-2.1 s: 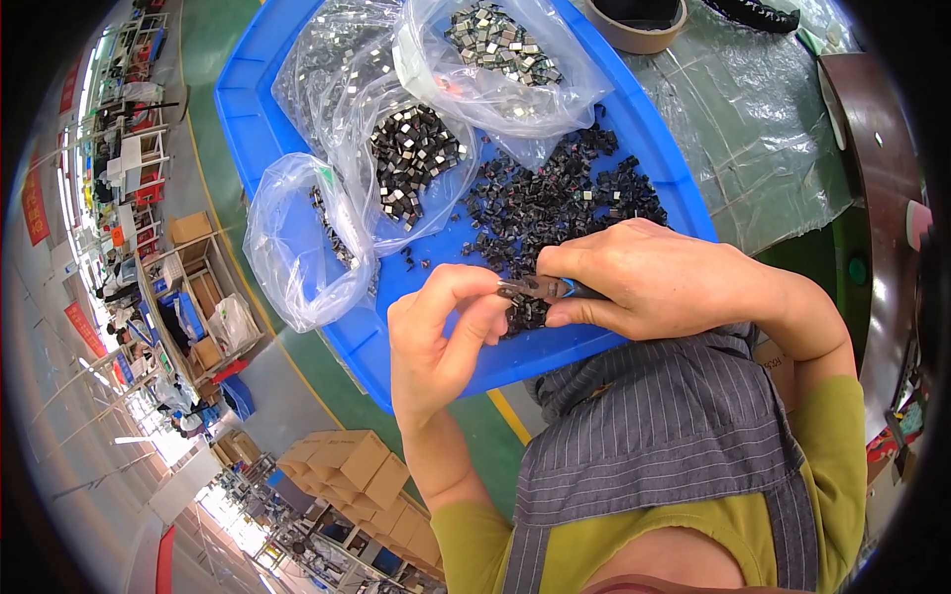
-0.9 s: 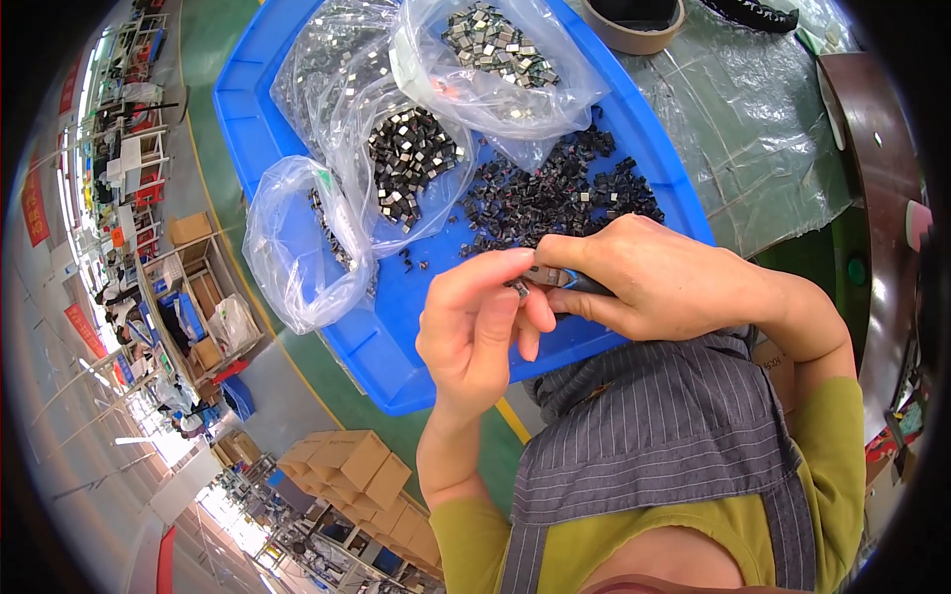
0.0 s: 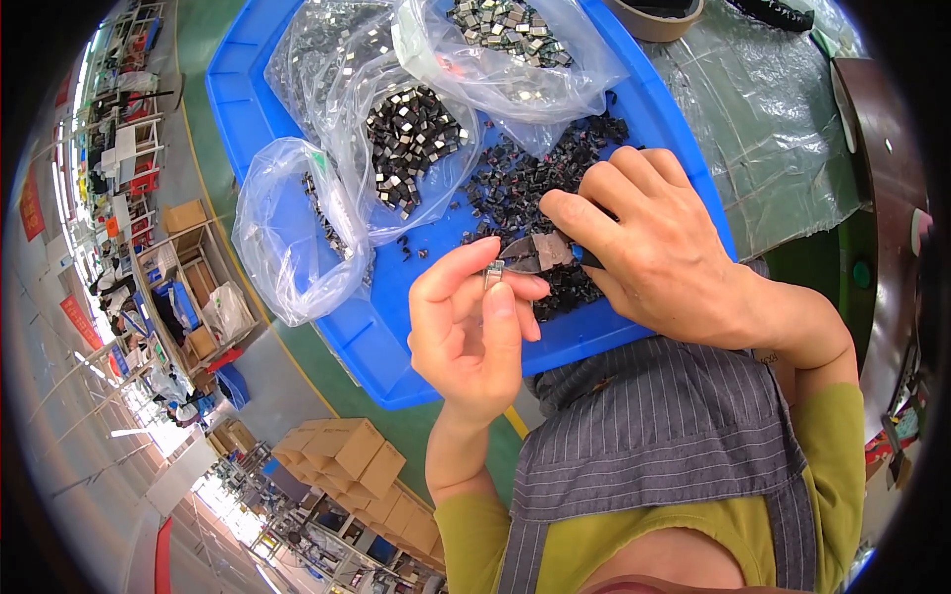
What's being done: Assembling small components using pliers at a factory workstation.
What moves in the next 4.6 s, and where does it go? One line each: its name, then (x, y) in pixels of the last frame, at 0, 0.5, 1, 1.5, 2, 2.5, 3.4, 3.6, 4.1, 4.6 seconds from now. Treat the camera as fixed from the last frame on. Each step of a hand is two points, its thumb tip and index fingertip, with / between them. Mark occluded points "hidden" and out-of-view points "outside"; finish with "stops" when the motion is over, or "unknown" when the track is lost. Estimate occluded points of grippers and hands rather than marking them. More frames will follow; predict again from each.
black and blue handled cutting pliers: (571, 249) (571, 254) (568, 255) (568, 258) (567, 257) (567, 262) (570, 264) (569, 265) (569, 264) (572, 275)
right hand: (588, 242)/(573, 218) (589, 248)/(583, 231) (586, 247)/(574, 226) (584, 256)/(576, 236) (586, 248)/(575, 227) (587, 252)/(581, 238) (586, 254)/(580, 237) (586, 255)/(583, 239) (583, 255)/(581, 241) (566, 288)/(574, 254)

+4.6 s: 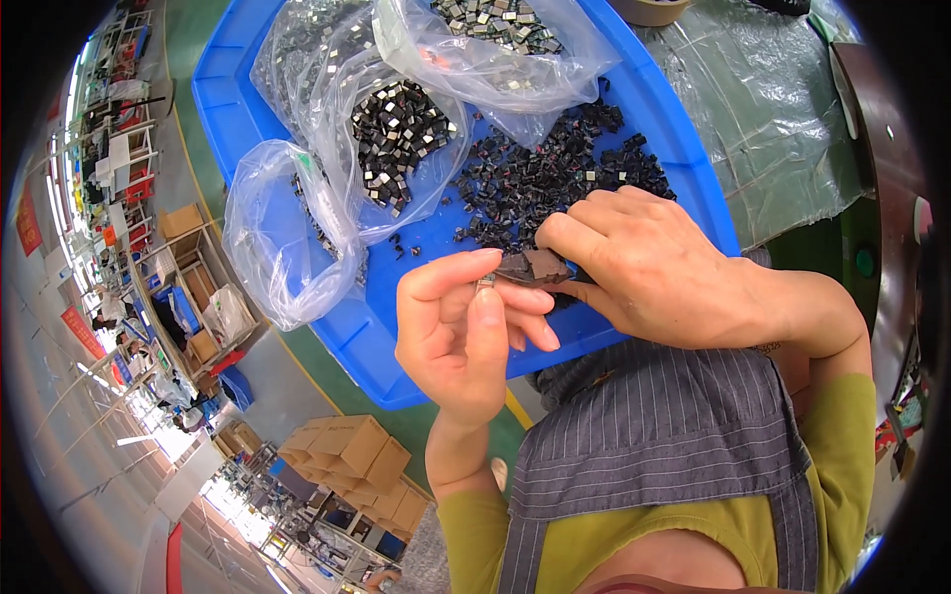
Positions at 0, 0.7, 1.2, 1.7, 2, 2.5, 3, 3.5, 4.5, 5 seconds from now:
black and blue handled cutting pliers: (568, 269) (563, 257) (555, 241) (608, 211) (594, 217) (591, 221) (587, 230) (707, 149) (560, 222) (560, 239)
small metal-cased component: (484, 282) (489, 283) (491, 272) (515, 249) (530, 236) (530, 249) (519, 249) (505, 251) (471, 268) (486, 274)
left hand: (481, 293)/(473, 245) (492, 289)/(477, 240) (502, 279)/(484, 234) (544, 254)/(532, 228) (537, 249)/(523, 212) (536, 263)/(519, 221) (524, 261)/(519, 222) (510, 268)/(495, 223) (470, 283)/(455, 232) (493, 285)/(468, 236)
right hand: (562, 283)/(568, 248) (580, 250)/(569, 230) (578, 241)/(560, 220) (616, 221)/(595, 209) (599, 223)/(559, 195) (608, 233)/(563, 201) (592, 247)/(564, 217) (641, 179)/(627, 159) (579, 212)/(549, 180) (589, 218)/(562, 193)

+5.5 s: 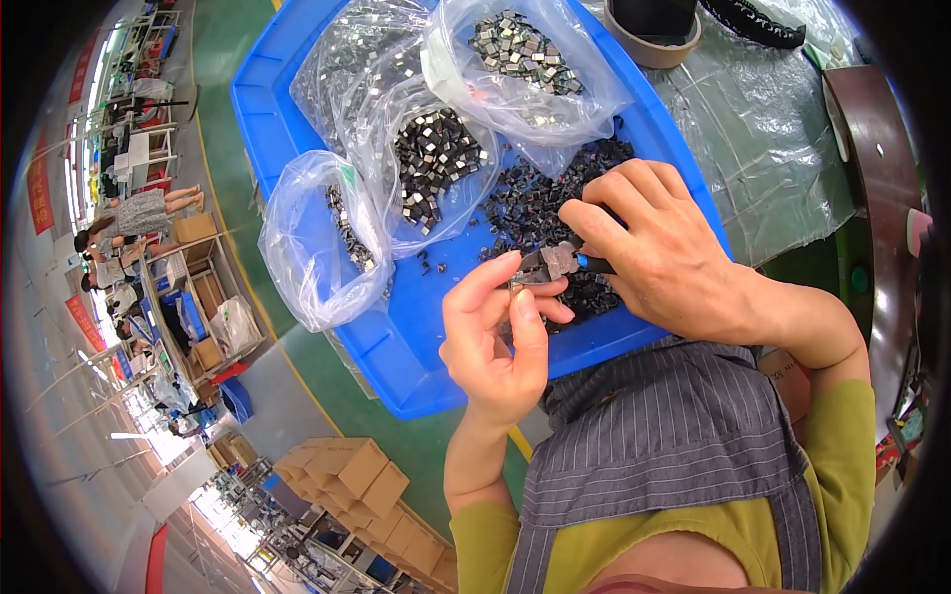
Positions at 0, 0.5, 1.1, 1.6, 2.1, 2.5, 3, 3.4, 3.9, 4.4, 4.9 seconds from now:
black and blue handled cutting pliers: (576, 260) (578, 263) (578, 265) (578, 268) (577, 272) (578, 267) (578, 276) (579, 274) (579, 267) (584, 283) (581, 277)
right hand: (603, 245)/(583, 220) (602, 250)/(589, 226) (602, 250)/(588, 223) (609, 252)/(596, 236) (605, 268)/(594, 248) (605, 258)/(597, 238) (605, 270)/(600, 252) (606, 270)/(597, 254) (608, 259)/(600, 242) (595, 291)/(599, 269) (585, 302)/(591, 273)

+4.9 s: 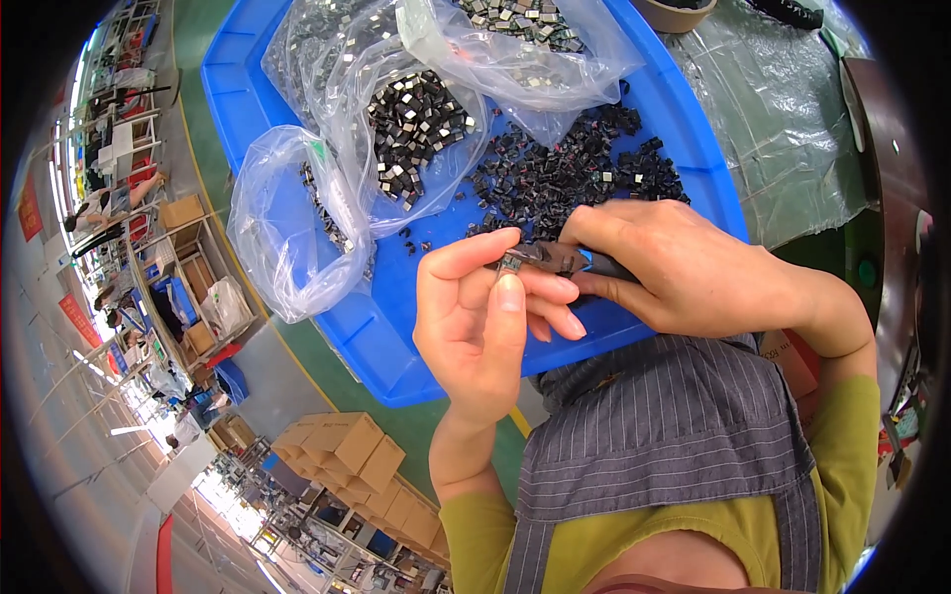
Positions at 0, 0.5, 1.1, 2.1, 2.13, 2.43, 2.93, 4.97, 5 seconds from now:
right hand: (585, 287)/(592, 254) (610, 243)/(593, 220) (611, 240)/(594, 215) (609, 238)/(597, 217) (609, 239)/(597, 218) (610, 244)/(601, 223) (605, 250)/(597, 227) (598, 267)/(595, 244) (597, 267)/(594, 244)

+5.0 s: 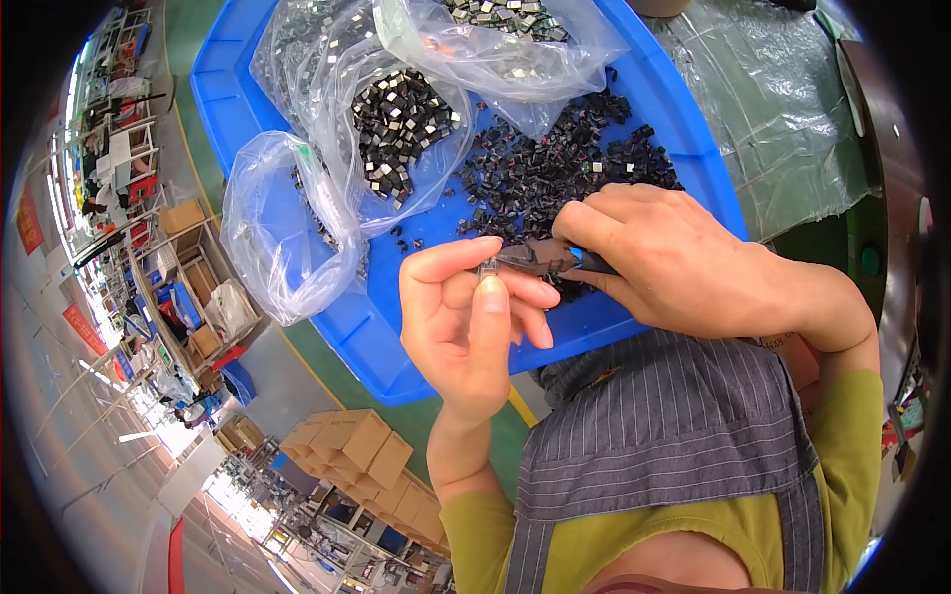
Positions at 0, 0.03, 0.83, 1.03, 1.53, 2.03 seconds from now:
right hand: (591, 260)/(587, 237) (590, 260)/(586, 237) (605, 240)/(591, 218) (601, 250)/(588, 229) (603, 243)/(591, 221) (602, 236)/(590, 217)

